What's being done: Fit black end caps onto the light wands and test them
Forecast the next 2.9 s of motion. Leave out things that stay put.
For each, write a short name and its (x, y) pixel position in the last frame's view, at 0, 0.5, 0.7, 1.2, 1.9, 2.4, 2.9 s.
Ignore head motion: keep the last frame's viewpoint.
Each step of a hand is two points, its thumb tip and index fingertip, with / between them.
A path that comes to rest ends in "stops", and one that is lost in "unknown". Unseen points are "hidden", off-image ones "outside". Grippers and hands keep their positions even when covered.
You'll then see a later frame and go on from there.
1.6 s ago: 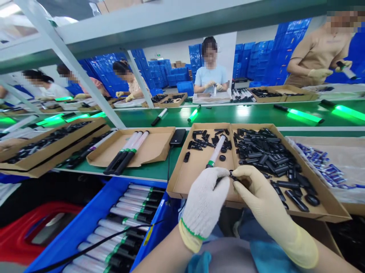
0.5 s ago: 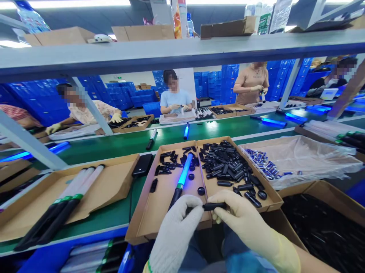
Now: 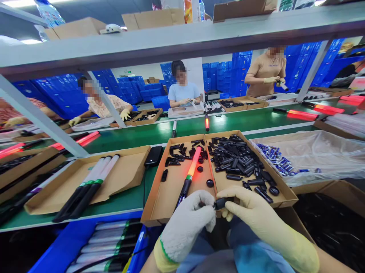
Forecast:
light wand with black handle and green band: (189, 176) (189, 176) (190, 175) (191, 179) (204, 175) stops
black plastic battery cover: (222, 202) (213, 209) (213, 209) (233, 191) (211, 194) (223, 199) (215, 224)
left hand: (211, 209)/(212, 205) (202, 190)/(209, 186) (197, 189)/(201, 187) (186, 195)/(185, 188) (195, 180)/(210, 195) (199, 191)/(208, 190) (200, 193)/(208, 187)

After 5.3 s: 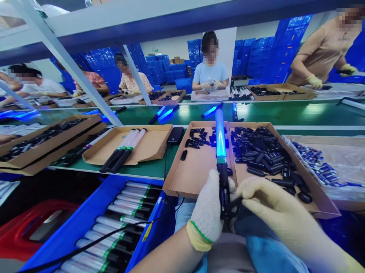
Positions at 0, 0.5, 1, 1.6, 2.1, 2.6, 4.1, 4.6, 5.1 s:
light wand with black handle and green band: (222, 162) (183, 150) (181, 154) (178, 159) (171, 159) (157, 158) (158, 160) (151, 164) (152, 160)
black plastic battery cover: hidden hidden hidden hidden hidden hidden hidden (195, 159) (191, 171)
left hand: (216, 175)/(224, 179) (187, 156)/(190, 157) (185, 163)/(188, 160) (172, 166)/(187, 167) (164, 168)/(178, 165) (153, 168)/(169, 162) (153, 169)/(168, 163) (144, 173)/(163, 166) (146, 168)/(162, 163)

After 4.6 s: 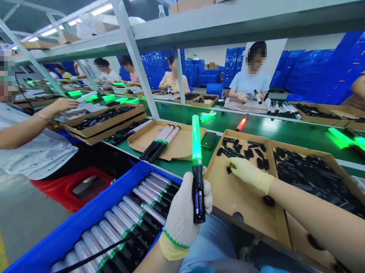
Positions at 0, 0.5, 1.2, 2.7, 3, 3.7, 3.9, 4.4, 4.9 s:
light wand with black handle and green band: (197, 165) (196, 162) (194, 160) (202, 161) (205, 160) (207, 164) (207, 172) (253, 184) hidden
black plastic battery cover: (229, 169) (225, 182) (226, 181) (226, 181) (226, 181) (226, 181) (232, 189) (259, 235) hidden
left hand: (192, 173)/(207, 171) (191, 168)/(205, 167) (189, 167)/(203, 164) (197, 169)/(211, 167) (199, 167)/(214, 166) (204, 174)/(215, 170) (205, 182)/(215, 180) (252, 225)/(249, 200) unknown
right hand: (230, 168)/(228, 169) (230, 181)/(222, 179) (235, 173)/(230, 174) (244, 171)/(239, 169) (263, 184)/(258, 179) (234, 186)/(221, 183) (235, 188)/(231, 191) (265, 229)/(257, 235) (277, 230)/(282, 195)

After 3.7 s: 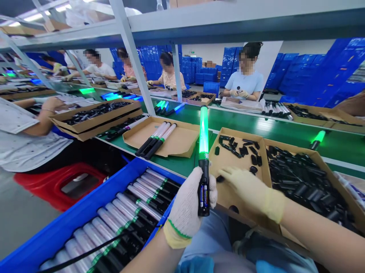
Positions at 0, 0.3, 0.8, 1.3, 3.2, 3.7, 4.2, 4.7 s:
light wand with black handle and green band: (204, 160) (204, 167) (247, 179) hidden hidden hidden hidden hidden
light wand with black handle and green band: (161, 140) (161, 140) (161, 140) (161, 140) (259, 168) (294, 200) (278, 195) (269, 189)
black plastic battery cover: (220, 179) (227, 185) (252, 225) hidden hidden hidden hidden hidden
left hand: (201, 169)/(211, 166) (202, 177)/(212, 175) (245, 217)/(243, 194) unknown
right hand: (229, 182)/(217, 179) (230, 184)/(226, 187) (257, 219)/(250, 224) (267, 220)/(273, 188) outside unknown

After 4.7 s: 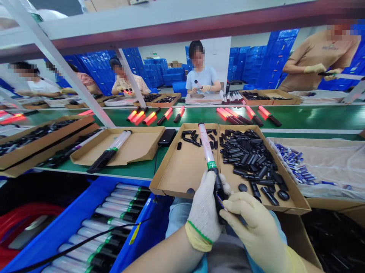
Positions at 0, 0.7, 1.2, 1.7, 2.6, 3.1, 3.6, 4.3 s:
light wand with black handle and green band: (213, 169) (225, 173) (240, 181) (235, 177) (222, 170) (211, 171) (186, 174) (129, 170)
blue and silver battery: (220, 201) (219, 208) (228, 215) (231, 209) hidden hidden hidden hidden
blue and silver battery: hidden hidden hidden hidden hidden (294, 145) (188, 207) hidden
left hand: (212, 173)/(221, 176) (223, 177)/(230, 182) (235, 181)/(241, 184) (223, 174)/(230, 174) (217, 171)/(225, 178) (211, 172)/(220, 181) (182, 174)/(187, 169) (138, 176)/(149, 175)
right hand: (226, 207)/(225, 208) (303, 169)/(297, 173) (296, 173)/(290, 170) (257, 222)/(236, 212) (317, 163)/(312, 172) (295, 151)/(289, 145) (204, 204)/(187, 205) (170, 152)/(173, 148)

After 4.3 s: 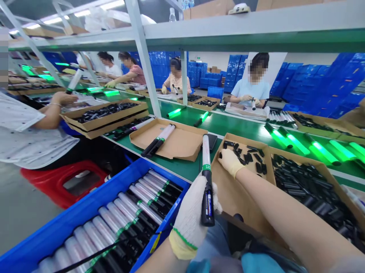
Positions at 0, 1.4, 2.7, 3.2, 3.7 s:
light wand with black handle and green band: (207, 171) (230, 172) (218, 170) (215, 167) (218, 169)
left hand: (203, 177)/(209, 179) (229, 178)/(232, 179) (215, 175)/(220, 174) (214, 172)/(221, 180) (215, 174)/(222, 178)
right hand: (215, 157)/(217, 153) (294, 169)/(290, 162) (234, 183)/(228, 172) (247, 169)/(246, 164) (234, 174)/(233, 174)

